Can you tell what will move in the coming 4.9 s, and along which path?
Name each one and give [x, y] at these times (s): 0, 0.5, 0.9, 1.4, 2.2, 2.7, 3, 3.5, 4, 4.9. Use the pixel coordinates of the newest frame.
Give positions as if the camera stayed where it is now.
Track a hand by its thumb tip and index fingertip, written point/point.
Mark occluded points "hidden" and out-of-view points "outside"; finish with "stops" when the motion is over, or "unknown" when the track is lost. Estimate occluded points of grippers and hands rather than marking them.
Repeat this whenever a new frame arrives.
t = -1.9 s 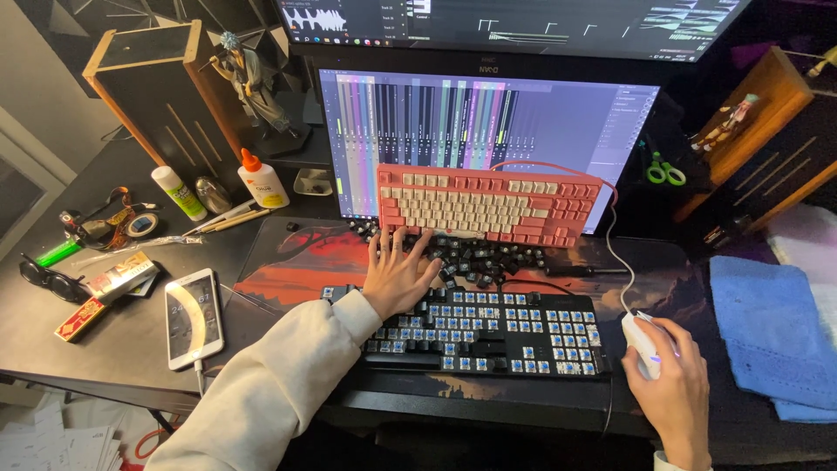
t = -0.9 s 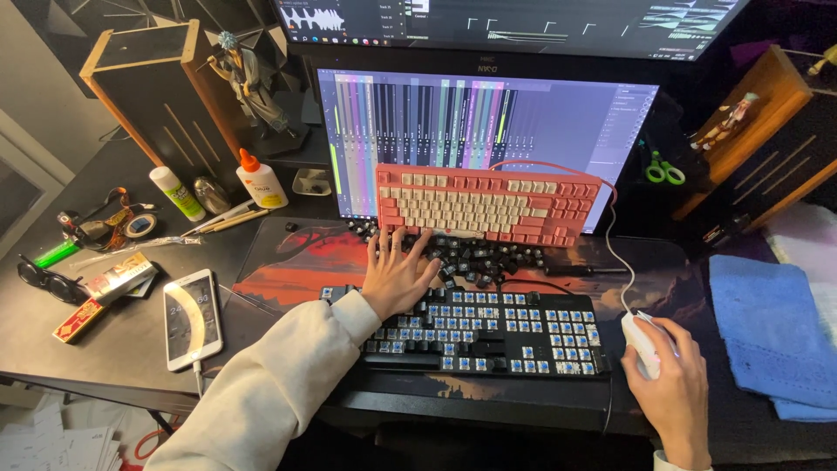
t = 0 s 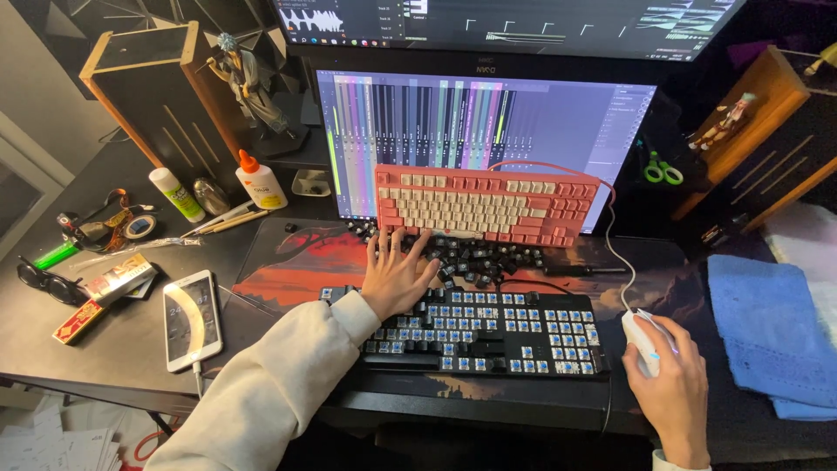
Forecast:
right hand: [632, 351]/[634, 321] [632, 353]/[648, 323] [632, 353]/[647, 315] [630, 353]/[649, 319] [631, 352]/[645, 318] [631, 353]/[645, 317] [631, 353]/[645, 317] [632, 352]/[644, 318] [632, 352]/[646, 318] [637, 351]/[652, 317]

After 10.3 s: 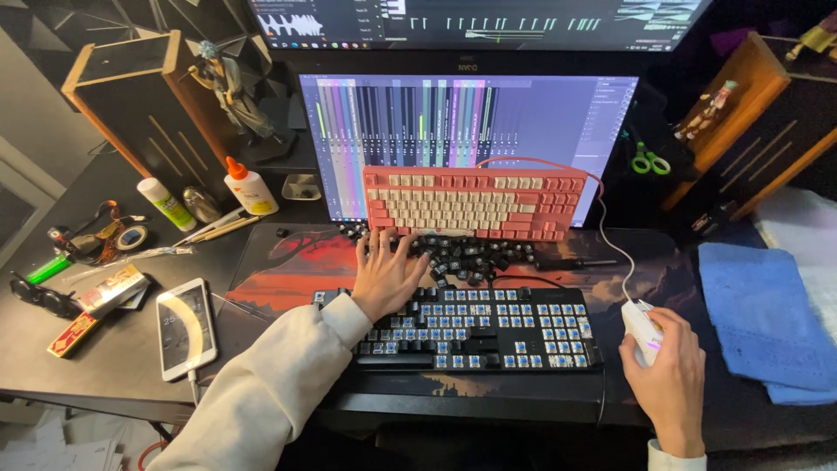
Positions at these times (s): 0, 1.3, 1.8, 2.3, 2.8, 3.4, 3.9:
left hand: [426, 257]/[417, 236] [412, 250]/[423, 233] [432, 280]/[445, 236] [437, 291]/[445, 254] [444, 307]/[437, 286] [429, 326]/[424, 302] [369, 325]/[383, 301]

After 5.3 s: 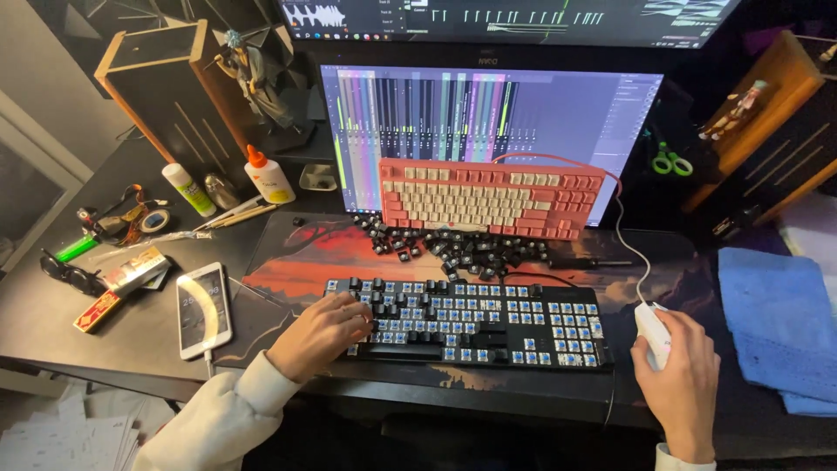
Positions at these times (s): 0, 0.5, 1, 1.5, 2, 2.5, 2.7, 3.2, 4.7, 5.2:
left hand: [372, 333]/[368, 331] [370, 330]/[371, 321] [370, 331]/[368, 326] [366, 328]/[369, 326] [370, 322]/[362, 331] [428, 272]/[429, 247] [443, 257]/[450, 231] [442, 249]/[449, 222] stops
right hand: [641, 345]/[657, 313] [641, 344]/[657, 311] [641, 344]/[657, 311] [641, 344]/[658, 313] [642, 345]/[658, 312] [640, 343]/[657, 312] [640, 344]/[656, 312] [640, 342]/[654, 312] [634, 346]/[638, 312] [632, 341]/[636, 307]

